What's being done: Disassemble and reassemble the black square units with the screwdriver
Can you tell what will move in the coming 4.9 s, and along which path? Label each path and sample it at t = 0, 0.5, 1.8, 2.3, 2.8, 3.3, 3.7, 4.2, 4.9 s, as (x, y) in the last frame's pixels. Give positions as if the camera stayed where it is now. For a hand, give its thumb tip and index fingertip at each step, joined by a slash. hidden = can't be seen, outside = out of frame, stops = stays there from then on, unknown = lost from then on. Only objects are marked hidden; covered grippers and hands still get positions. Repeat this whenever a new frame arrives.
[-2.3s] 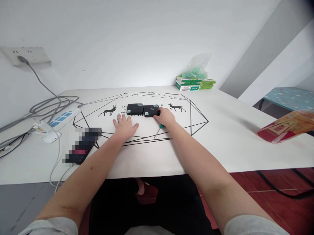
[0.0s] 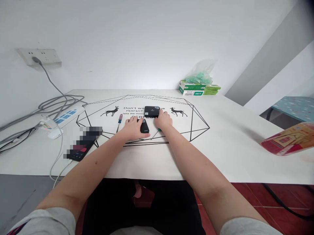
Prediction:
black square unit: (140, 126) (144, 122) (147, 129) (148, 131) stops
green and black screwdriver: (159, 131) (159, 131) (160, 127) (154, 108) (153, 109) (153, 110) stops
left hand: (149, 135)/(143, 120) (148, 124)/(138, 105) (145, 140)/(145, 120) (150, 143)/(151, 124) stops
right hand: (158, 118)/(159, 113) (143, 121)/(139, 110) (159, 124)/(161, 121) (154, 108)/(156, 98) (152, 109)/(154, 100) (153, 104)/(154, 102) (158, 103)/(153, 102) (150, 108)/(156, 104) (159, 105)/(152, 103)

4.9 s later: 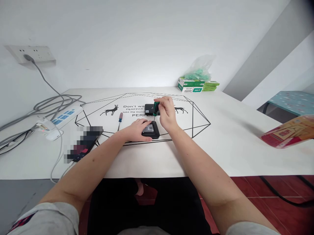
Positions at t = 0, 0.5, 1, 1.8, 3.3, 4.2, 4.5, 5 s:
black square unit: (149, 130) (150, 130) (149, 130) (149, 130) (148, 130) (156, 133) stops
left hand: (152, 140)/(152, 122) (152, 140)/(152, 122) (152, 140)/(152, 122) (152, 140)/(152, 122) (133, 118)/(136, 119) (153, 147)/(152, 123) (153, 147)/(149, 122) (152, 147)/(150, 122)
right hand: (160, 103)/(153, 101) (153, 107)/(156, 100) (161, 105)/(154, 101) (159, 107)/(154, 99) (159, 104)/(163, 95) (155, 107)/(157, 99) (151, 109)/(152, 101) (154, 105)/(151, 100)

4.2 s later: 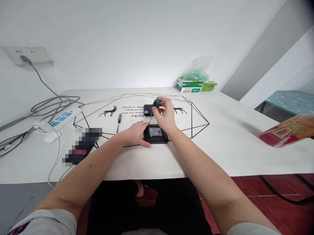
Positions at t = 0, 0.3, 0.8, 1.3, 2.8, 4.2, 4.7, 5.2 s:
left hand: (152, 148)/(151, 124) (152, 148)/(148, 122) (152, 148)/(149, 122) (152, 148)/(148, 123) (152, 148)/(149, 122) (149, 128)/(148, 124) (131, 119)/(133, 122) (129, 120)/(131, 122)
right hand: (154, 108)/(156, 99) (150, 110)/(151, 102) (152, 106)/(150, 101) (154, 105)/(152, 102) (155, 106)/(150, 100) (153, 106)/(158, 97) (152, 107)/(157, 98) (152, 108)/(155, 99)

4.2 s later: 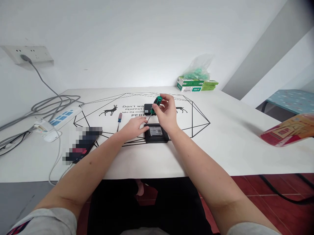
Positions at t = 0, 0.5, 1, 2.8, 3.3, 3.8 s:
black square unit: (156, 133) (156, 133) (156, 133) (152, 128) stops
green and black screwdriver: (156, 106) (156, 106) (154, 106) (148, 114) stops
left hand: (149, 127)/(148, 124) (132, 118)/(133, 121) (129, 119)/(131, 121) (149, 139)/(150, 120) unknown
right hand: (154, 105)/(159, 96) (153, 106)/(158, 97) (152, 107)/(156, 98) (143, 113)/(148, 106) (150, 108)/(144, 105) (151, 107)/(145, 109)

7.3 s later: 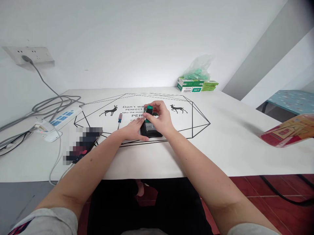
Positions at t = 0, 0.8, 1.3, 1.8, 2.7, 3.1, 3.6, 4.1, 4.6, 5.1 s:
black square unit: (152, 129) (151, 128) (151, 129) (152, 129) (151, 128) (151, 128) (151, 128) (151, 129) (145, 127) (145, 127)
green and black screwdriver: (149, 114) (148, 115) (148, 113) (153, 109) (162, 106) (168, 106) (167, 112) (165, 119) stops
small blue and red screwdriver: (120, 119) (120, 119) (120, 119) (120, 119) (121, 116) (121, 114) (130, 111) (128, 110) stops
left hand: (149, 140)/(147, 117) (149, 140)/(146, 119) (149, 140)/(146, 119) (149, 138)/(147, 120) (128, 117)/(131, 114) (125, 112)/(122, 117) (131, 107)/(127, 108) (130, 109)/(125, 101) (130, 107)/(125, 97) (132, 108)/(131, 101)
right hand: (143, 114)/(148, 106) (150, 110)/(144, 105) (149, 111)/(148, 102) (154, 107)/(156, 99) (162, 102)/(166, 97) (168, 107)/(166, 102) (168, 116)/(167, 113) (151, 140)/(144, 121) (144, 137)/(139, 120) (144, 137)/(139, 120)

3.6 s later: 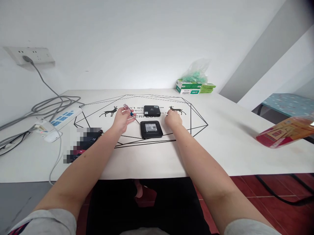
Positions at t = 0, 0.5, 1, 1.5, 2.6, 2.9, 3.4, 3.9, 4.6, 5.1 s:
black square unit: (151, 129) (150, 130) (145, 128) (145, 128) (145, 128) (145, 129) stops
green and black screwdriver: (166, 113) (164, 120) stops
small blue and red screwdriver: (130, 112) (128, 111) (128, 108) (129, 109) (123, 117) (124, 116) (126, 118) (127, 111) (126, 117) (128, 119)
left hand: (131, 108)/(127, 109) (130, 110)/(125, 102) (130, 108)/(125, 98) (132, 109)/(131, 102) (125, 115)/(117, 109) (126, 114)/(119, 108) (128, 115)/(124, 110) (132, 111)/(126, 103) (127, 115)/(121, 110) (131, 116)/(126, 110)
right hand: (167, 117)/(166, 114) (150, 141)/(143, 122) (144, 137)/(139, 121) (144, 138)/(138, 121) (144, 138)/(138, 121) (145, 140)/(139, 121) (151, 141)/(141, 123) (146, 140)/(140, 121) (148, 140)/(140, 122) (149, 142)/(140, 122)

